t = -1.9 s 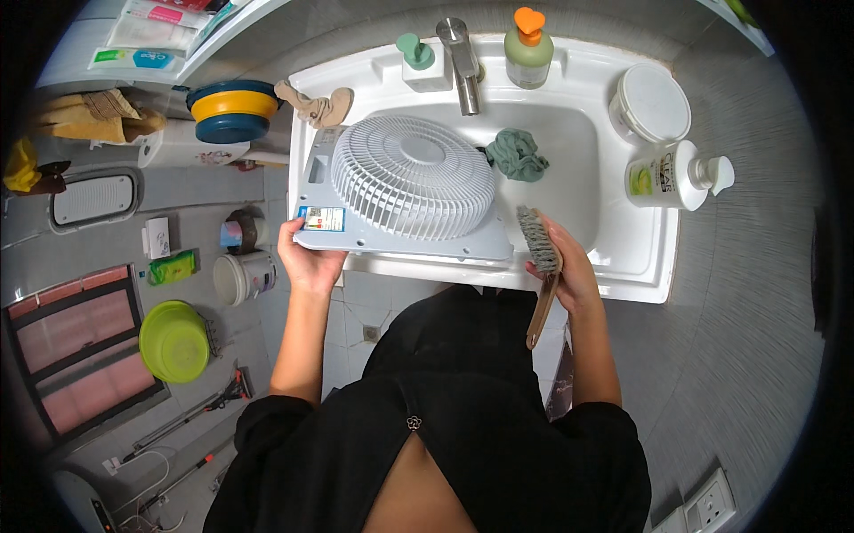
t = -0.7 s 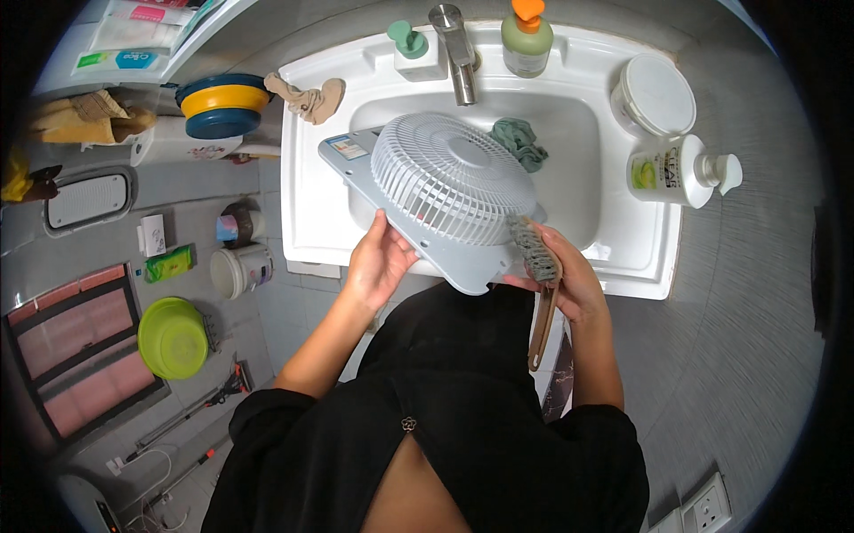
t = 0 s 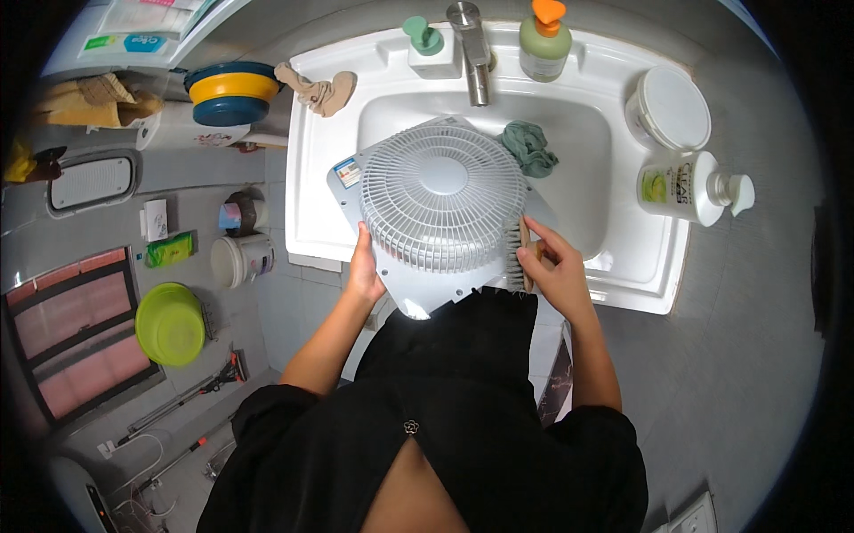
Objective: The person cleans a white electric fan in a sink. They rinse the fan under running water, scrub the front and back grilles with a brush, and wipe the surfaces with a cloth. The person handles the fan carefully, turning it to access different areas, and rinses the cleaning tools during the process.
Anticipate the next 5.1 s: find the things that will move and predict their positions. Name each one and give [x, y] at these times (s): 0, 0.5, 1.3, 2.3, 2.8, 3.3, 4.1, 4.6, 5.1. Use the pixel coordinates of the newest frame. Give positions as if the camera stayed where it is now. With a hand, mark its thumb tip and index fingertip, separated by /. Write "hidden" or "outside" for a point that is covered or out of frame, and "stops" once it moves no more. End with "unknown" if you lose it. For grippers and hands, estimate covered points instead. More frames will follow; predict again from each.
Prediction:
white fan grille cover: [440, 207] [437, 210] [436, 219] [440, 220] [442, 200] [439, 193] [449, 224] [420, 218] [382, 227]
wooden-handled scrub brush: [522, 260] [508, 264] [562, 254] [557, 278] [469, 302] [444, 232] [443, 189] [532, 180] [547, 222]
left hand: [362, 222]/[392, 215] [357, 227]/[386, 221] [360, 216]/[378, 216] [352, 195]/[377, 196] [397, 238]/[421, 233] [370, 238]/[392, 237] [385, 247]/[407, 252] [338, 253]/[361, 253] [286, 253]/[308, 252]
right hand: [523, 253]/[528, 222] [508, 260]/[512, 226] [576, 216]/[567, 198] [564, 246]/[557, 223] [466, 284]/[462, 261] [410, 247]/[390, 223] [401, 193]/[392, 188] [502, 140]/[502, 128] [550, 194]/[536, 171]

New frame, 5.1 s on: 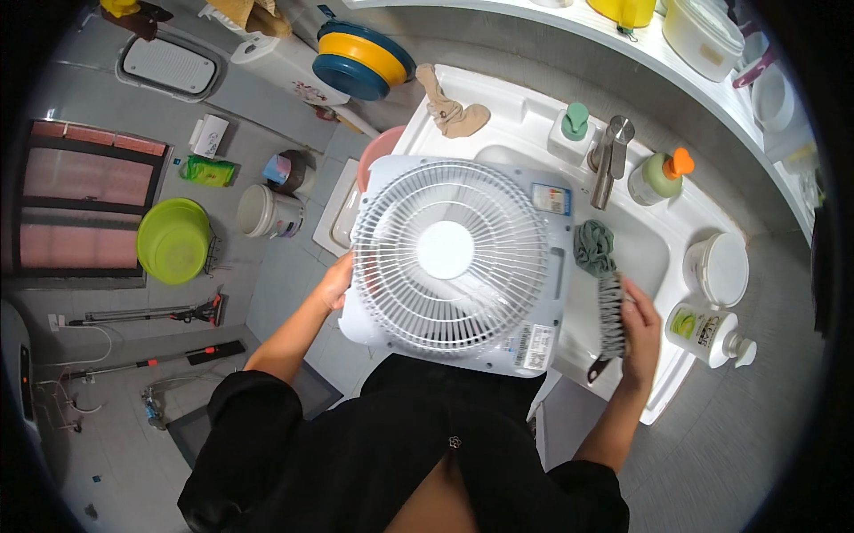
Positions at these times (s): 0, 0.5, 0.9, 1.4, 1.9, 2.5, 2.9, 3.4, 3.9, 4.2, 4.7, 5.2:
white fan grille cover: [458, 263] [480, 241] [506, 237] [506, 236] [482, 229] [462, 199] [454, 193] [420, 246] [396, 204] [392, 198] [441, 177] [453, 207]
wooden-handled scrub brush: [611, 324] [634, 397] [642, 434] [640, 416] [623, 378] [605, 338] [596, 320] [571, 343] [545, 346] [531, 337] [530, 341] [545, 337]
left hand: [359, 243]/[378, 252] [360, 221]/[379, 221] [373, 207]/[392, 209] [381, 210]/[401, 210] [368, 211]/[393, 211] [345, 206]/[366, 199] [332, 203]/[346, 189] [340, 326]/[351, 319] [321, 310]/[331, 311] [323, 322]/[327, 310] [259, 250]/[243, 226] [363, 323]/[362, 293]
right hand: [625, 305]/[617, 281] [660, 392]/[632, 339] [654, 421]/[662, 376] [666, 400]/[658, 354] [663, 357]/[630, 304] [632, 323]/[624, 278] [616, 306]/[616, 268] [587, 289]/[556, 291] [498, 271]/[495, 285] [484, 275]/[480, 282] [501, 279]/[504, 279] [511, 306]/[517, 308]

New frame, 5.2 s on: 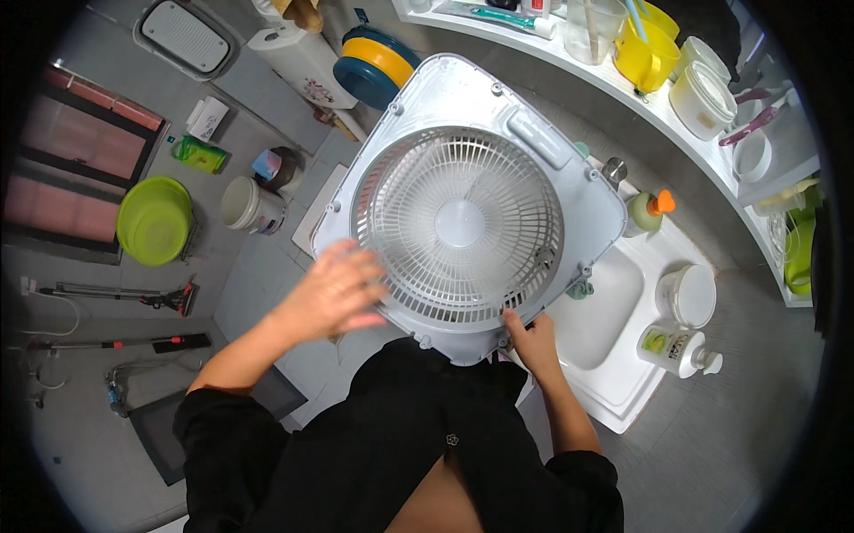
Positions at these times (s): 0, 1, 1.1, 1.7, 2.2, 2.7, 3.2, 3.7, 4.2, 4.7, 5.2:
white fan grille cover: [460, 220] [401, 198] [411, 203] [443, 257] [444, 251] [498, 276] [519, 287] [522, 285] [508, 281] [510, 279] [546, 311]
wooden-handled scrub brush: [535, 344] [554, 340] [558, 343] [620, 394] stops
green cloth: [580, 286] [580, 286] [580, 286] [580, 286] [580, 286] [580, 302] [600, 315] [610, 305] [597, 284] [604, 275] [628, 349]
left hand: [376, 317]/[383, 287] [307, 177]/[321, 172] [311, 166]/[329, 168] [383, 184]/[399, 197] [379, 187]/[395, 200] [444, 208]/[457, 224] [483, 210]/[480, 210] [606, 193]/[606, 206] [544, 177]/[545, 173] [447, 227]/[455, 236] [525, 238]/[522, 249]
right hand: [506, 314]/[509, 318] [562, 323]/[566, 298] [569, 325]/[570, 303] [618, 390]/[639, 386] [592, 319]/[595, 301] [586, 301]/[583, 294] [591, 311]/[584, 311] [598, 302]/[593, 301] [588, 285]/[580, 283] [592, 280]/[588, 274] [617, 348]/[611, 341]

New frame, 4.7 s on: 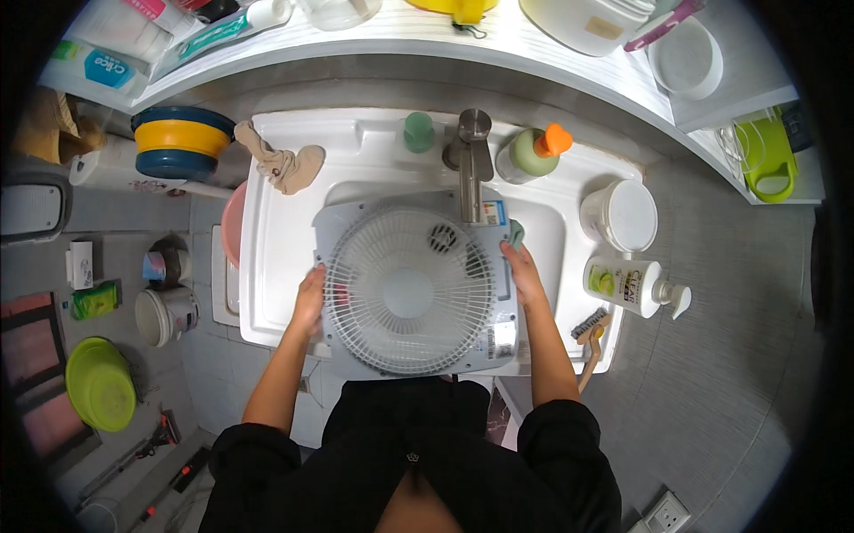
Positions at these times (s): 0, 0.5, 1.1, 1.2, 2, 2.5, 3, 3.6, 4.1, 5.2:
white fan grille cover: [414, 289] [469, 298] [502, 317] [501, 319] [493, 293] [473, 284] [471, 298] [488, 315] [466, 304] [496, 296]
green cloth: [515, 235] [576, 296] [592, 369] [586, 373] [537, 395] [508, 404] [550, 404] [518, 401] [490, 399] [447, 373]
left hand: [323, 270]/[338, 272] [410, 235]/[413, 244] [485, 229]/[484, 242] [483, 234]/[483, 248] [417, 223]/[434, 226] [407, 229]/[420, 234] [424, 231]/[435, 242] [485, 223]/[487, 229] [439, 231]/[447, 229] [454, 233]/[447, 239]
right hand: [504, 244]/[496, 238] [563, 298]/[553, 290] [590, 361]/[580, 343] [589, 362]/[579, 345] [546, 378]/[546, 359] [532, 389]/[523, 384] [573, 380]/[556, 384] [533, 378]/[527, 366] [512, 378]/[500, 371] [474, 361]/[472, 346]

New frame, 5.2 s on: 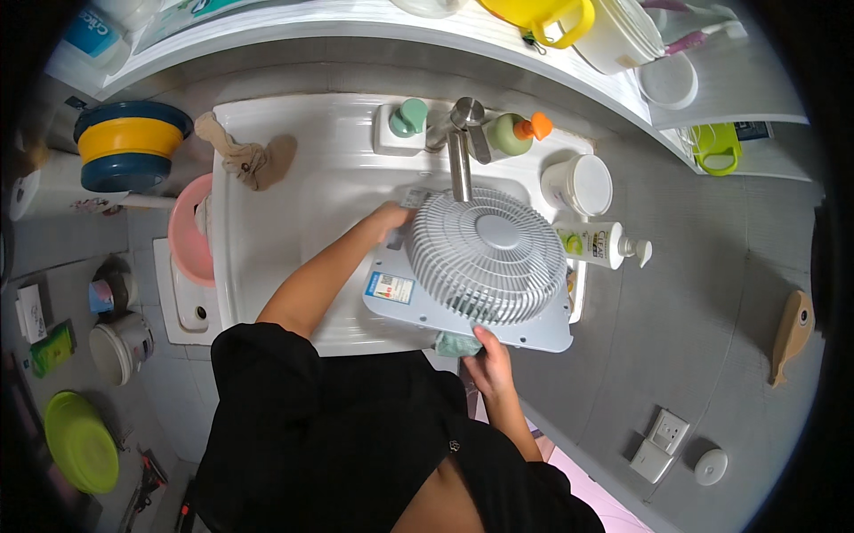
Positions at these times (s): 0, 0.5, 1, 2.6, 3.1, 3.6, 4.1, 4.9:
white fan grille cover: [478, 266] [442, 272] [400, 268] [420, 281] [417, 279] [412, 280] [392, 281] [402, 280]
green cloth: [456, 345] [441, 341] [399, 324] [450, 204] [415, 203] [429, 228] [419, 201] [445, 267]
left hand: [426, 213]/[415, 219] [370, 230]/[362, 206] [304, 334]/[334, 284] [389, 319]/[361, 308] [352, 280]/[345, 284] [341, 265]/[340, 277] [329, 278]/[326, 285] [343, 276]/[339, 291]
right hand: [476, 328]/[468, 316] [456, 305]/[441, 305] [375, 322]/[376, 296] [450, 185]/[452, 174] [417, 213]/[416, 199] [429, 247]/[422, 237] [425, 196]/[413, 189] [450, 260]/[437, 254]

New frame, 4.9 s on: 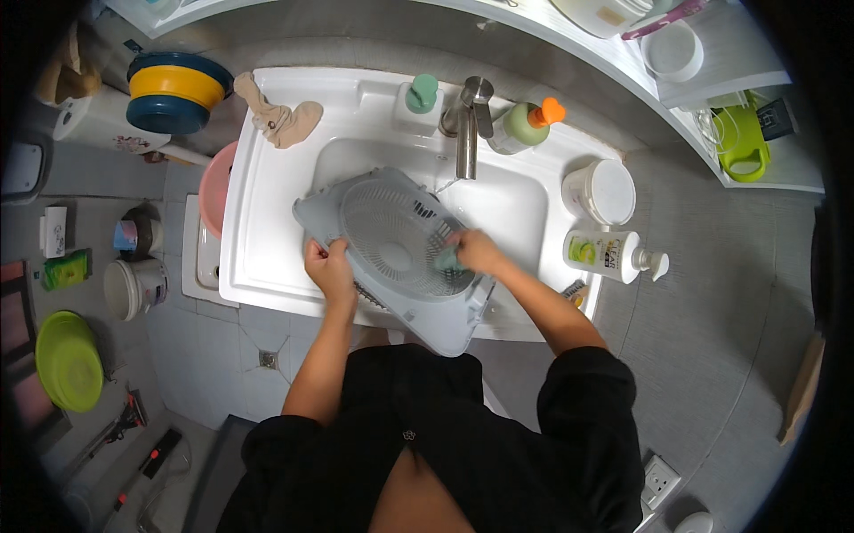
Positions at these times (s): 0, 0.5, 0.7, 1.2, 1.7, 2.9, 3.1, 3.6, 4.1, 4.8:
white fan grille cover: [398, 253] [414, 260] [414, 261] [383, 288] [255, 250] [404, 266] [400, 270] [418, 262] [446, 249] [417, 255]
green cloth: [450, 256] [473, 190] [511, 193] [474, 232] [481, 228] [481, 228] [481, 228] hidden hidden hidden
left hand: [341, 237]/[333, 250] [360, 313]/[383, 283] [379, 304]/[399, 288] [276, 353]/[273, 325] [185, 356]/[195, 336] [319, 289]/[341, 286] [315, 292]/[337, 290] [340, 235]/[352, 246] [382, 194]/[403, 205] [338, 230]/[364, 230]
right hand: [458, 252]/[447, 243] [483, 179]/[476, 171] [520, 187]/[516, 180] [477, 230]/[477, 217] [383, 206]/[371, 208] [503, 119]/[476, 129] [497, 128]/[483, 142] [489, 209]/[478, 215] [495, 224]/[484, 224] [450, 194]/[435, 200]

